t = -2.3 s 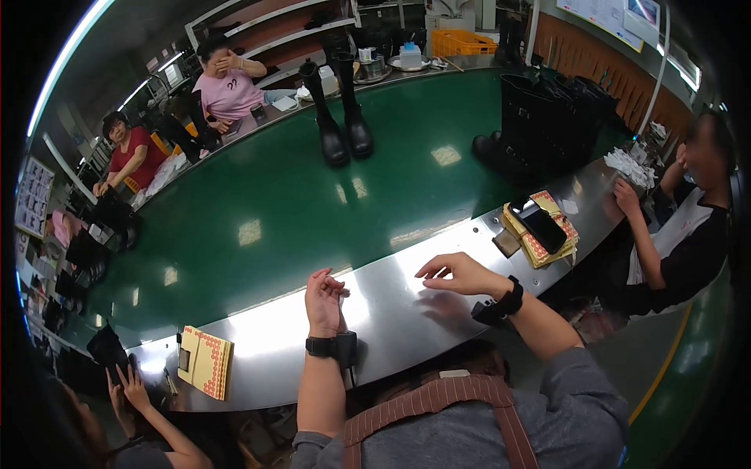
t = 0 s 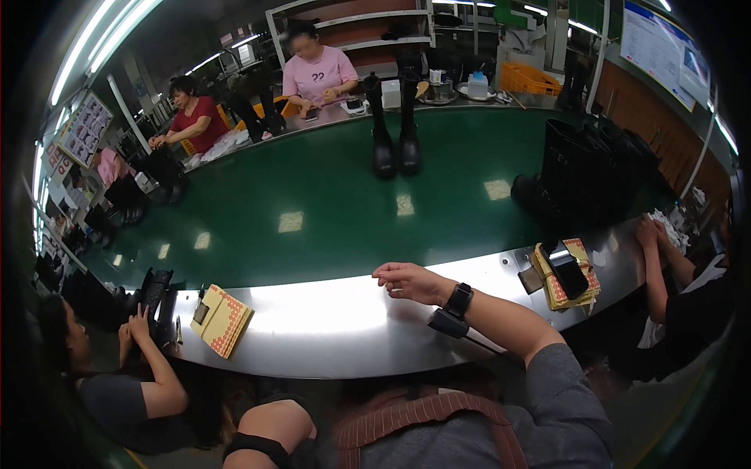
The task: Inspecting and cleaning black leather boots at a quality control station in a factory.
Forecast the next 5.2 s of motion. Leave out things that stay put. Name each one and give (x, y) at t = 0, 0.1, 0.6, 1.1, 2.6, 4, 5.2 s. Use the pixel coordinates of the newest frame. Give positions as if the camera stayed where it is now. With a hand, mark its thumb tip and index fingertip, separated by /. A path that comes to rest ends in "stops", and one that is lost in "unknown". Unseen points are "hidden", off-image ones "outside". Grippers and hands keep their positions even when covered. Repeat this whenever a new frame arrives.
right hand: (377, 276)/(371, 279) (384, 276)/(376, 282) (380, 285)/(376, 298) (421, 263)/(410, 286) (396, 288)/(407, 310) stops

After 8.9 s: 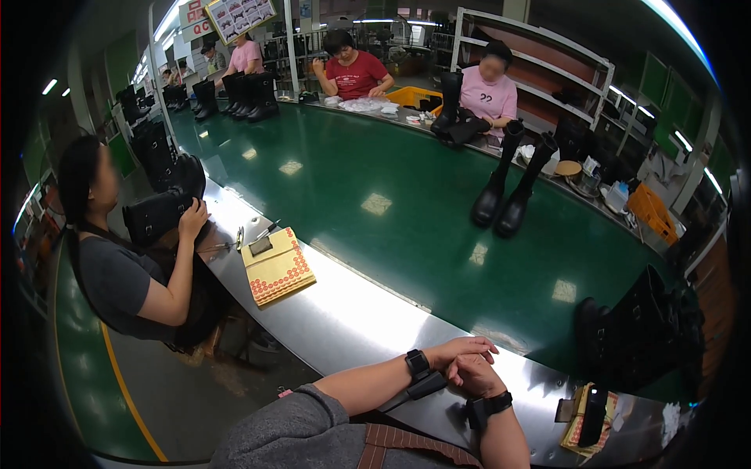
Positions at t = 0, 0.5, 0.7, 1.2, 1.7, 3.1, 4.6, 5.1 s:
pair of black buckled boots: (618, 324) (618, 324) (618, 324) (618, 324) (618, 324) (618, 324) (618, 324) (636, 334)

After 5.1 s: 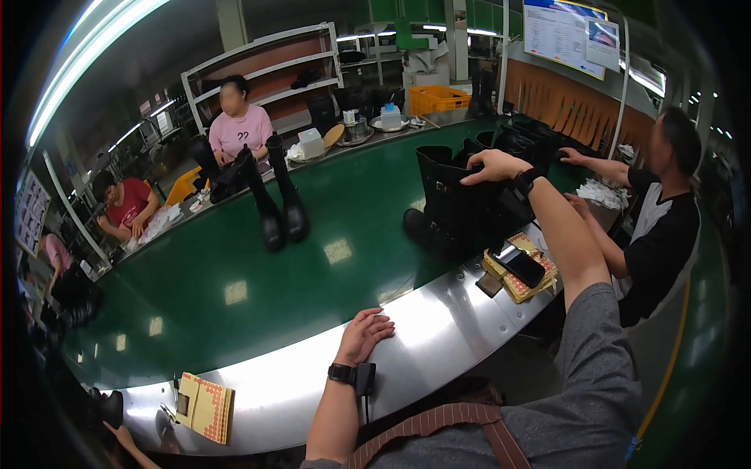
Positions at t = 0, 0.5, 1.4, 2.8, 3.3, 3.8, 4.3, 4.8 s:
black quilted leather boot: (287, 191) (287, 191) (287, 191) (287, 191) (277, 194) (296, 220) (372, 286) (405, 297)
pair of black buckled boots: (449, 202) (423, 203) (213, 268) stops
left hand: (371, 315)/(380, 311) (377, 308)/(385, 305) (381, 310)/(390, 307) (311, 327)/(318, 326) (319, 350)/(328, 347) (309, 342)/(317, 339) (343, 331)/(352, 316) (367, 338)/(366, 327)
right hand: (466, 185)/(469, 167) (415, 175)/(437, 158) (208, 268)/(204, 241) (342, 243)/(347, 234) (284, 240)/(304, 207) (333, 259)/(339, 245) (441, 339)/(419, 324) (535, 245)/(534, 240)

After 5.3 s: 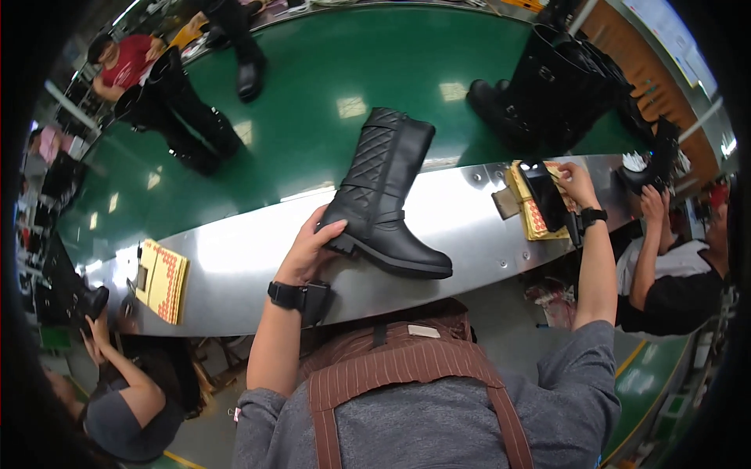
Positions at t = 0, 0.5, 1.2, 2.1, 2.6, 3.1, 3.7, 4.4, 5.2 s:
black quilted leather boot: (381, 193) (372, 192) (353, 199) (331, 200) (323, 198) (347, 192) (364, 188) (256, 138) (231, 43)
small metal thread snips: hidden hidden (431, 205) (419, 192) (408, 186) (407, 190) (574, 167) hidden hidden
left hand: (340, 223)/(343, 206) (339, 232)/(337, 206) (343, 249)/(337, 206) (344, 247)/(338, 205) (344, 247)/(338, 205) (344, 249)/(341, 206) (343, 235)/(341, 201) (300, 216)/(290, 170) (257, 193)/(268, 185)
right hand: (561, 179)/(560, 170) (564, 176)/(568, 175) (444, 219)/(447, 216) (423, 204)/(440, 202) (412, 196)/(432, 191) (414, 201)/(432, 195) (583, 177)/(588, 170) (423, 194)/(403, 212) (262, 72)/(269, 74)

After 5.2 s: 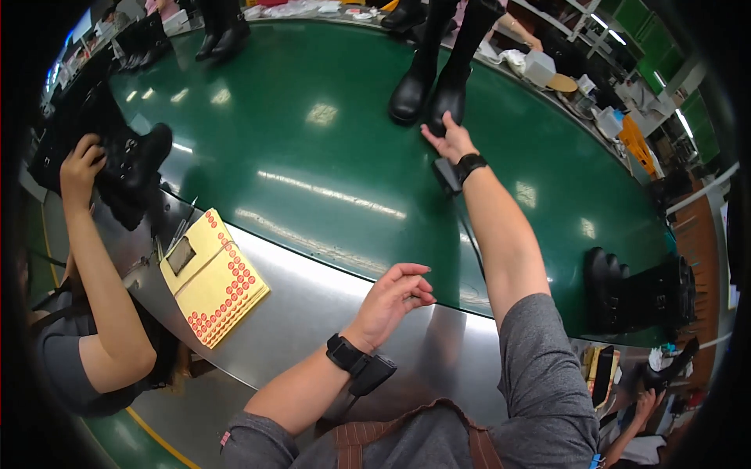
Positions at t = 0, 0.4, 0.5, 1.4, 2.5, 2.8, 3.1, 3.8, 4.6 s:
black quilted leather boot: (456, 64) (460, 81) stops
black buckled leather boot: (634, 303) (634, 303) (634, 303) (635, 289) (451, 284) (414, 267) (451, 286) (435, 398) (427, 416)
black buckled leather boot: (636, 279) (636, 279) (636, 279) (654, 290) (593, 390) (581, 344) (606, 356) (622, 403) (622, 403)
left hand: (413, 277)/(424, 270) (410, 277)/(420, 270) (410, 271)/(421, 265) (383, 252)/(394, 242) (470, 370)/(459, 335) (439, 360)/(437, 337) (456, 380)/(454, 362) outside outside
right hand: (444, 111)/(443, 114) (436, 152)/(448, 156) (448, 208)/(446, 201) (655, 299)/(661, 292) (508, 437)/(576, 398) (532, 381)/(551, 364) (560, 384)/(568, 376) (491, 358)/(492, 321) (434, 435)/(547, 344)

